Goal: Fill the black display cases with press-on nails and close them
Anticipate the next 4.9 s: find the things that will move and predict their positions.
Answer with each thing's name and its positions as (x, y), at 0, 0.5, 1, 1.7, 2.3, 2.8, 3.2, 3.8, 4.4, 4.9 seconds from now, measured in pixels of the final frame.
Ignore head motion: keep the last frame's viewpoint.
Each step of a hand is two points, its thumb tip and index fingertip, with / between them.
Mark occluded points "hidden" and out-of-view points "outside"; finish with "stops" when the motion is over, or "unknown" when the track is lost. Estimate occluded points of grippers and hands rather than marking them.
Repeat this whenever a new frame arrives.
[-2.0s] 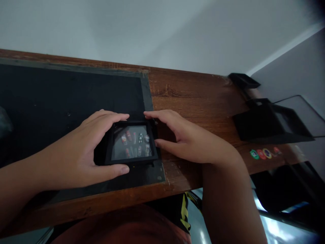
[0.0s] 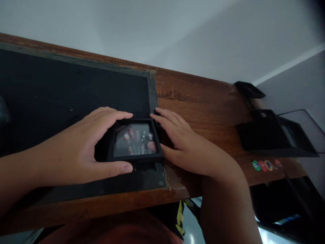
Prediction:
black display case with decorated nails: (135, 140) (135, 137) (133, 136) (130, 142) (127, 143) (125, 144) (124, 144) (124, 144) (124, 145) (121, 147)
pinkish patterned press-on nail: hidden hidden hidden hidden hidden hidden (154, 135) (153, 135) (151, 138) (145, 142)
left hand: (126, 163)/(133, 117) (123, 161)/(128, 113) (125, 156)/(124, 103) (117, 135)/(126, 116) (125, 119)/(125, 113) (129, 124)/(125, 118) (118, 121)/(120, 115) stops
right hand: (151, 143)/(149, 116) (148, 141)/(149, 116) (147, 143)/(144, 115) (148, 140)/(146, 123) (143, 135)/(144, 120) (140, 137)/(144, 117) (161, 136)/(153, 135) (156, 134)/(153, 137) (155, 137)/(153, 139) (154, 142)/(152, 147)

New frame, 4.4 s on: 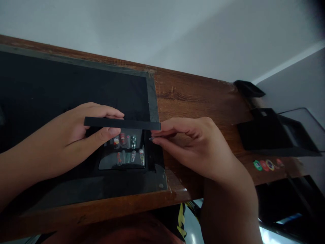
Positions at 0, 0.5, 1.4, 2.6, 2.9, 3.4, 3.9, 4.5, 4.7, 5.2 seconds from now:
pinkish patterned press-on nail: (151, 139) (145, 144) (140, 136) (138, 136) (138, 136) (138, 136) (138, 136) hidden hidden hidden
left hand: (117, 125)/(121, 118) (117, 125)/(120, 117) (118, 120)/(121, 121) (122, 121)/(124, 119) (119, 123)/(124, 121) (120, 124)/(123, 121) (119, 126)/(123, 122) (119, 130)/(123, 119) (125, 138)/(123, 116) (111, 128)/(122, 112)
right hand: (154, 139)/(153, 140) (154, 143)/(152, 149) (147, 137)/(138, 141) (151, 149)/(141, 143) (150, 149)/(144, 144) (145, 151)/(141, 149) (144, 154)/(141, 145) (143, 153)/(137, 148) (142, 154)/(137, 147) (162, 121)/(160, 114)

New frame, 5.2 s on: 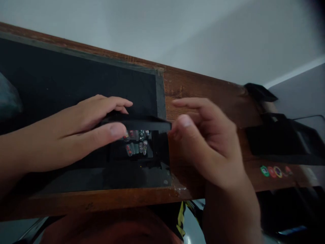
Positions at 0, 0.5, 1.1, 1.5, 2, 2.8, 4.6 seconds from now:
black display case with decorated nails: (134, 141) (132, 140) (133, 140) (134, 140) (142, 135) (143, 140) (143, 136)
pinkish patterned press-on nail: hidden hidden hidden hidden (161, 125) (163, 133) (162, 126)
left hand: (122, 121)/(131, 107) (129, 165)/(138, 111) (128, 165)/(138, 114) (129, 164)/(141, 109) (133, 155)/(143, 95) (133, 159)/(144, 104) (131, 158)/(140, 94)
right hand: (173, 117)/(171, 110) (147, 163)/(152, 151) (147, 163)/(157, 152) (148, 150)/(159, 131) (155, 130)/(169, 142) (155, 150)/(152, 148) (161, 148)/(175, 142)

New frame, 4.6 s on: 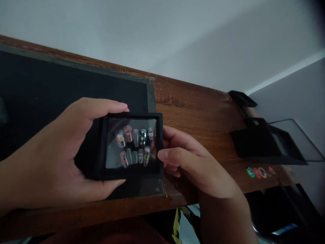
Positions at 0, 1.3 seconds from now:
black display case with decorated nails: (132, 145) (135, 139)
left hand: (122, 166)/(128, 105) (125, 159)/(127, 106)
right hand: (149, 157)/(163, 150) (148, 139)/(147, 149)

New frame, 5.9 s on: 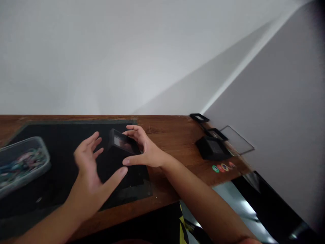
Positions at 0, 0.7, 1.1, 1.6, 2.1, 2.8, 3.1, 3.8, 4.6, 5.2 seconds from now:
empty black display case: (123, 144) (117, 147) (117, 155) (117, 153) (117, 158) (110, 161) (110, 155) (118, 147) (117, 141) (122, 146)
left hand: (118, 167)/(96, 140) (106, 138)/(121, 135) (111, 152)/(113, 132) (122, 165)/(109, 129) (124, 175)/(116, 139) (123, 175)/(117, 143) (120, 170)/(111, 138) (113, 149)/(96, 135) (110, 149)/(110, 153) (121, 170)/(122, 155)
right hand: (120, 167)/(125, 129) (110, 173)/(123, 125) (111, 183)/(119, 126) (110, 185)/(112, 142) (114, 192)/(114, 148) (108, 192)/(112, 151) (108, 180)/(117, 144) (119, 151)/(131, 128) (116, 163)/(136, 115) (119, 158)/(129, 126)

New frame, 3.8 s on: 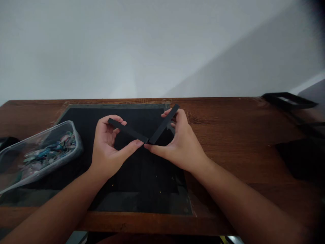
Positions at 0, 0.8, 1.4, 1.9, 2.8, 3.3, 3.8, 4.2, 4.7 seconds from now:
empty black display case: (146, 137) (145, 129) (150, 136) (148, 134) stops
silvery press-on nail: hidden hidden hidden hidden hidden (142, 128) (145, 138) (146, 140) (152, 133)
left hand: (141, 140)/(121, 121) (136, 140)/(136, 146) (149, 164)/(151, 147) (70, 143)/(70, 142) (62, 126)/(56, 128) (150, 130)/(142, 129) (150, 140)/(147, 141) (152, 143)/(149, 142) (145, 137)/(137, 131)
right hand: (147, 144)/(163, 114) (144, 158)/(176, 94) (147, 151)/(162, 111) (153, 145)/(160, 105) (151, 146)/(146, 121) (158, 135)/(151, 125) (153, 137)/(148, 135) (149, 135)/(149, 143) (151, 126)/(155, 136)

